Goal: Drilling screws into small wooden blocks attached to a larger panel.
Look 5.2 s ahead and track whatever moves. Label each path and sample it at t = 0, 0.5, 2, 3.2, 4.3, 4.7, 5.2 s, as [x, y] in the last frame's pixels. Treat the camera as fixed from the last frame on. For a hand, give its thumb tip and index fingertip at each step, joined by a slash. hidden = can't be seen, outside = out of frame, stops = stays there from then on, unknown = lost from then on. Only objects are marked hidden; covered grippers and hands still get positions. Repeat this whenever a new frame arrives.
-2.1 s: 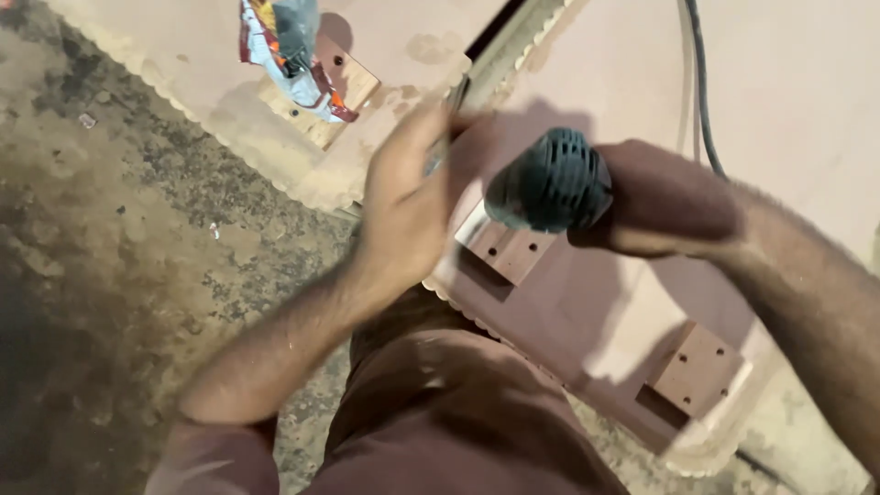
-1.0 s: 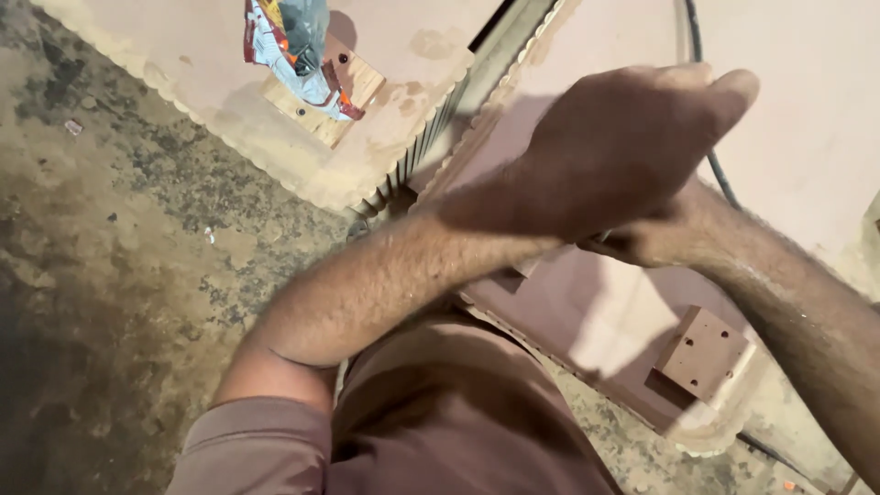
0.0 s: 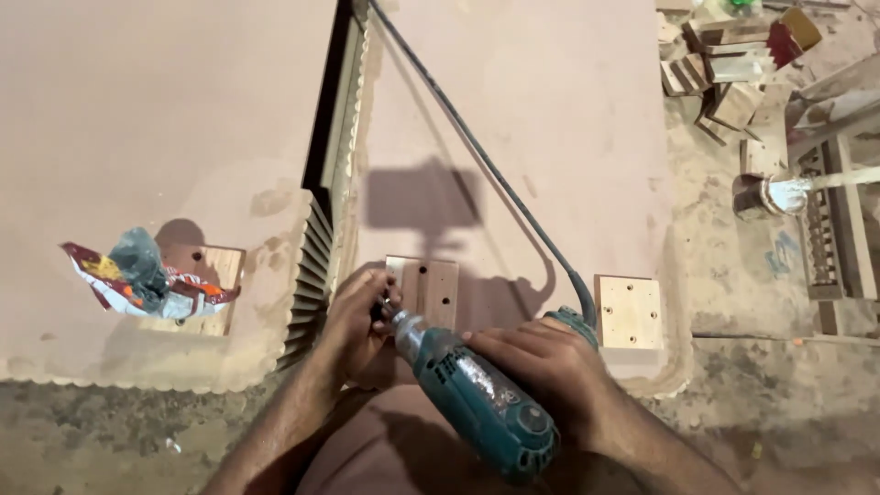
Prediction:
teal corded electric drill: [478, 399] [492, 427] [501, 321] [423, 253] [591, 346] [600, 392] [621, 431]
handful of metal screws: [380, 311] [398, 342] hidden hidden [431, 328] [454, 364] [457, 391]
metal screw: hidden hidden [406, 289] hidden [439, 286] stops
left hand: [383, 282]/[395, 288] [404, 304]/[412, 319] [414, 305]/[423, 307] [532, 219]/[532, 207] [427, 303]/[432, 286] [440, 340]/[452, 329] [438, 368]/[451, 373]
right hand: [485, 416]/[473, 336] [520, 438]/[504, 376] [506, 349]/[497, 302] [539, 254]/[546, 253] [600, 352]/[568, 303] [608, 414]/[581, 358] [625, 432]/[599, 387]

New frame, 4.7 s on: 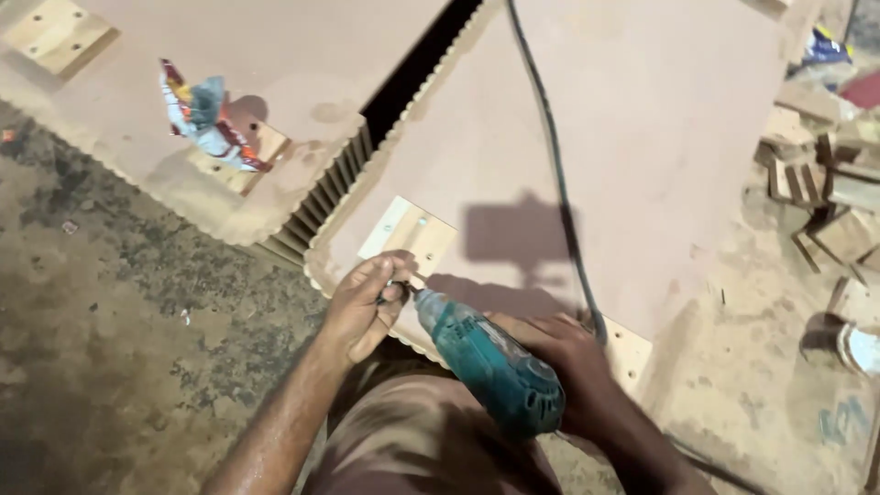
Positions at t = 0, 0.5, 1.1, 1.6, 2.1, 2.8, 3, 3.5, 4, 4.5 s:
teal corded electric drill: [492, 366] [487, 405] [499, 381] [514, 267] hidden hidden hidden hidden [433, 232] [410, 300]
handful of metal screws: [389, 292] [384, 320] [415, 316] hidden hidden hidden hidden hidden [307, 211] [343, 237]
metal screw: hidden hidden hidden [388, 239] hidden hidden hidden hidden [206, 166] [206, 166]
left hand: [386, 263]/[404, 262] [377, 291]/[388, 303] [407, 282]/[430, 283] [418, 251]/[427, 247] [321, 108]/[332, 89] [430, 69]/[426, 62] [440, 73]/[441, 68] [423, 68]/[437, 74] [294, 189]/[304, 180] [335, 204]/[353, 208]
right hand: [489, 390]/[490, 326] [491, 409]/[488, 356] [504, 404]/[493, 334] [519, 265]/[512, 247] [402, 184]/[396, 178] [564, 133]/[561, 127] [483, 136]/[492, 128] [384, 179]/[400, 167] [421, 230]/[416, 202] [408, 299]/[410, 248]

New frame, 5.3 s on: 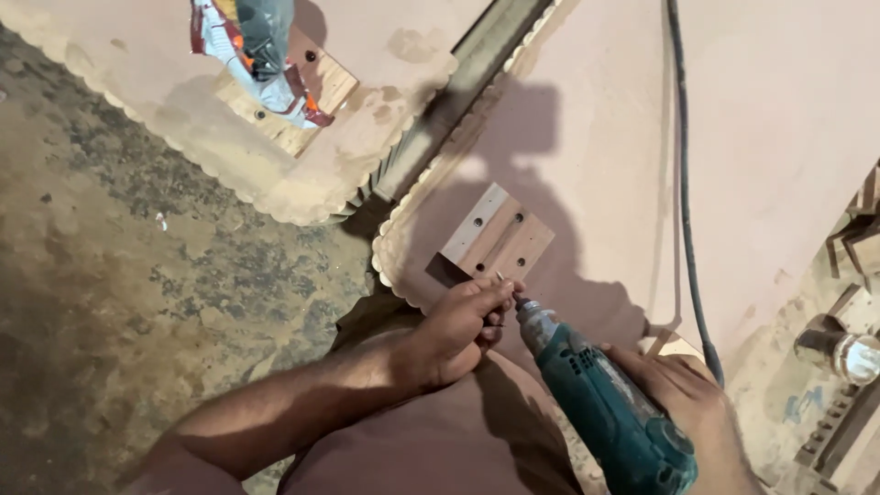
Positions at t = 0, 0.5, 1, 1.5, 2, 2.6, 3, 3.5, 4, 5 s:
teal corded electric drill: [608, 406] [634, 343] [589, 293] [557, 257] [570, 281] [592, 322] [620, 410] outside outside outside
handful of metal screws: hidden hidden hidden hidden hidden hidden [508, 232] [561, 336] [594, 420] [632, 450]
metal screw: [505, 282] [507, 270] hidden hidden hidden hidden hidden [549, 322] stops
left hand: [503, 281]/[516, 292] [506, 286]/[514, 293] [833, 290]/outside [789, 304]/[800, 295] [785, 262]/[799, 237] [805, 263]/[782, 260] [526, 205]/[534, 190] [573, 305]/[586, 304] [606, 387]/[606, 387] [649, 424]/[645, 414]
right hand: [624, 400]/[620, 344] [632, 391]/[622, 300] [719, 269]/[655, 265] [789, 287]/[741, 275] [725, 278]/[691, 260] [635, 284]/[597, 249] [645, 422]/[651, 358] outside/[721, 474] outside outside

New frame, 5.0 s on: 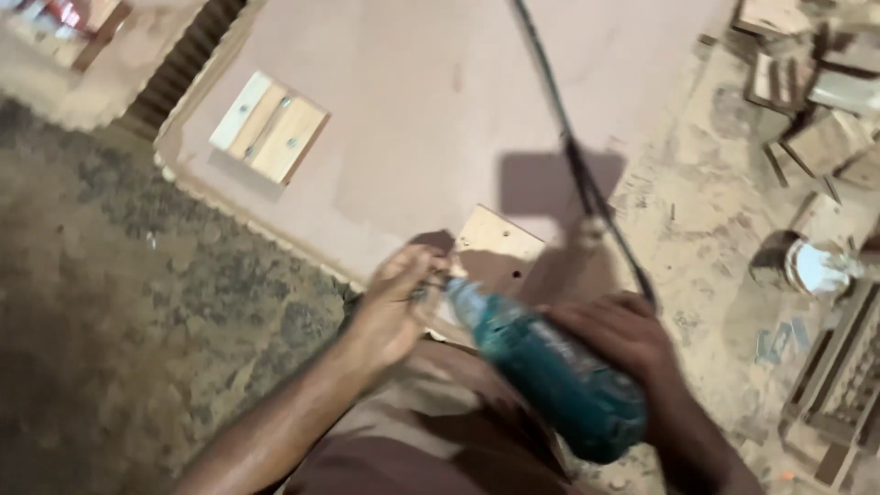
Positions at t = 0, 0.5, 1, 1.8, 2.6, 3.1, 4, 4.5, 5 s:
teal corded electric drill: [553, 374] [609, 319] [567, 230] [481, 230] [478, 227] [552, 298] [554, 290] [525, 298] [500, 306]
handful of metal screws: [421, 289] hidden hidden hidden hidden [404, 196] [410, 175] [499, 127] [488, 154]
metal screw: hidden [501, 240] hidden hidden hidden hidden hidden hidden [549, 248]
left hand: [428, 256]/[433, 250] [489, 256]/[499, 265] [469, 222]/[478, 217] [707, 250]/[671, 198] [683, 252]/[651, 180] [410, 159]/[425, 152] [412, 128]/[418, 139] [507, 72]/[514, 103] [494, 109]/[499, 134]
right hand: [546, 377]/[541, 314] [619, 317]/[607, 267] [611, 247]/[622, 245] [618, 143]/[636, 185] [591, 189]/[590, 190] [569, 324]/[543, 258] [504, 361]/[524, 318] unknown

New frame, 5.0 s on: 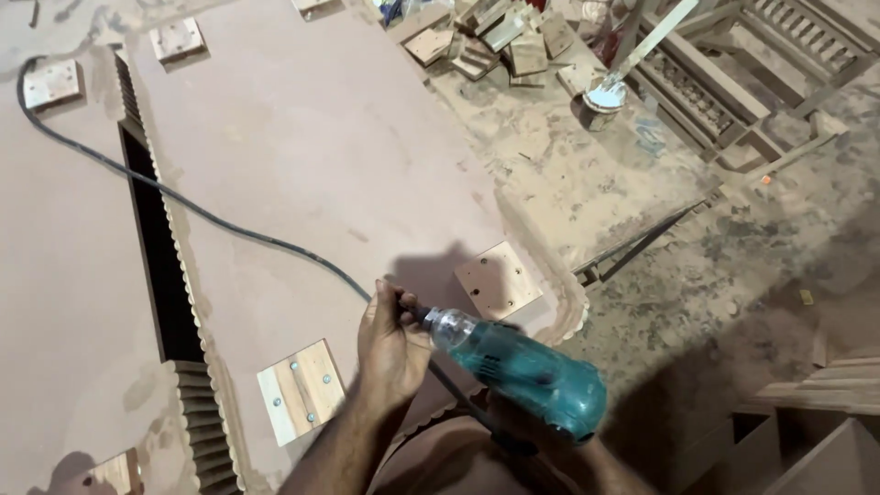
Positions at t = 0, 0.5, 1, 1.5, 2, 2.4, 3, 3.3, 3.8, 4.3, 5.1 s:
teal corded electric drill: [523, 374] [613, 428] [650, 440] [647, 415] [574, 369] [528, 452] [610, 435] [606, 424] [621, 433] [671, 470] [638, 472]
handful of metal screws: [403, 313] hidden hidden hidden hidden hidden hidden hidden [447, 325] [490, 375] [506, 396]
metal screw: hidden hidden [490, 320] [495, 365] [463, 359] hidden hidden hidden [436, 355] stops
metal screw: hidden hidden hidden hidden hidden hidden hidden hidden hidden [502, 361] [523, 378]
left hand: [378, 288]/[396, 297] [454, 311]/[468, 320] [510, 334]/[527, 339] [513, 369]/[524, 375] [479, 376]/[491, 383] [475, 349]/[486, 313] [576, 308]/[582, 270] [552, 288]/[560, 259] [451, 322]/[460, 300] [491, 348]/[496, 357] [505, 371]/[514, 362]
right hand: outside/[544, 448] [553, 462]/[559, 404] [598, 480]/[604, 414] [614, 472]/[613, 394] [576, 429]/[572, 391] [513, 415]/[516, 381] [535, 397]/[542, 380] [534, 393]/[537, 367] outside/[590, 453] outside/[613, 494] outside/[599, 483]

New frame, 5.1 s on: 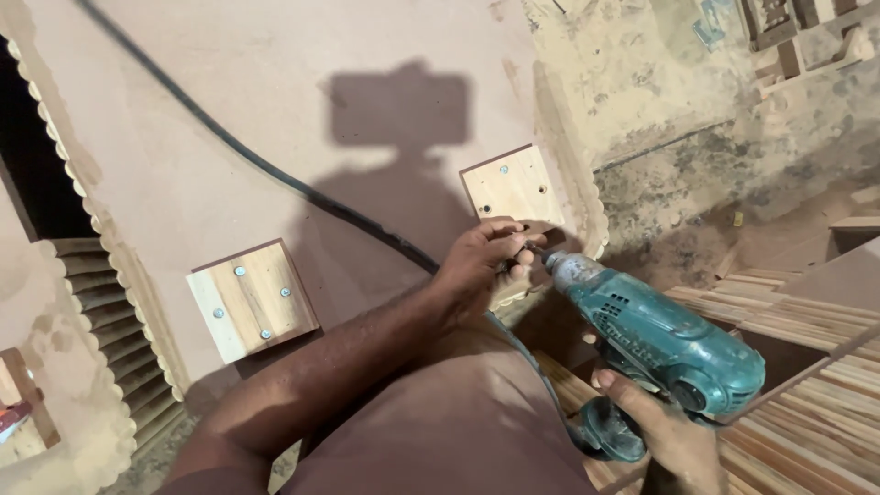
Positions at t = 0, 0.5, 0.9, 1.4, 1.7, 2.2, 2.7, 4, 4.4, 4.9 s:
teal corded electric drill: [660, 337] [671, 331] [664, 329] [637, 267] [671, 367] [668, 372] [555, 237] [572, 207] [521, 188] [532, 199]
handful of metal screws: [512, 261] [514, 269] [516, 270] hidden hidden hidden hidden [457, 127] [476, 120] [538, 125]
metal screw: [529, 246] [529, 236] [530, 237] hidden hidden hidden [526, 218] hidden hidden hidden
left hand: [518, 236]/[526, 228] [511, 233]/[540, 232] [524, 248]/[535, 245] [528, 228]/[535, 241] [736, 209]/[728, 220] [760, 237]/[735, 221] [712, 328]/[718, 280] [452, 118]/[456, 81] [476, 119]/[463, 62] [529, 131]/[503, 104]
right hand: [601, 377]/[612, 345] [612, 370]/[622, 343] [614, 363]/[624, 336] [614, 327]/[609, 264] [602, 310]/[611, 286] [592, 308]/[599, 273] [711, 311]/[714, 269] [583, 242]/[597, 150] [549, 196]/[532, 145] [567, 132]/[533, 116]

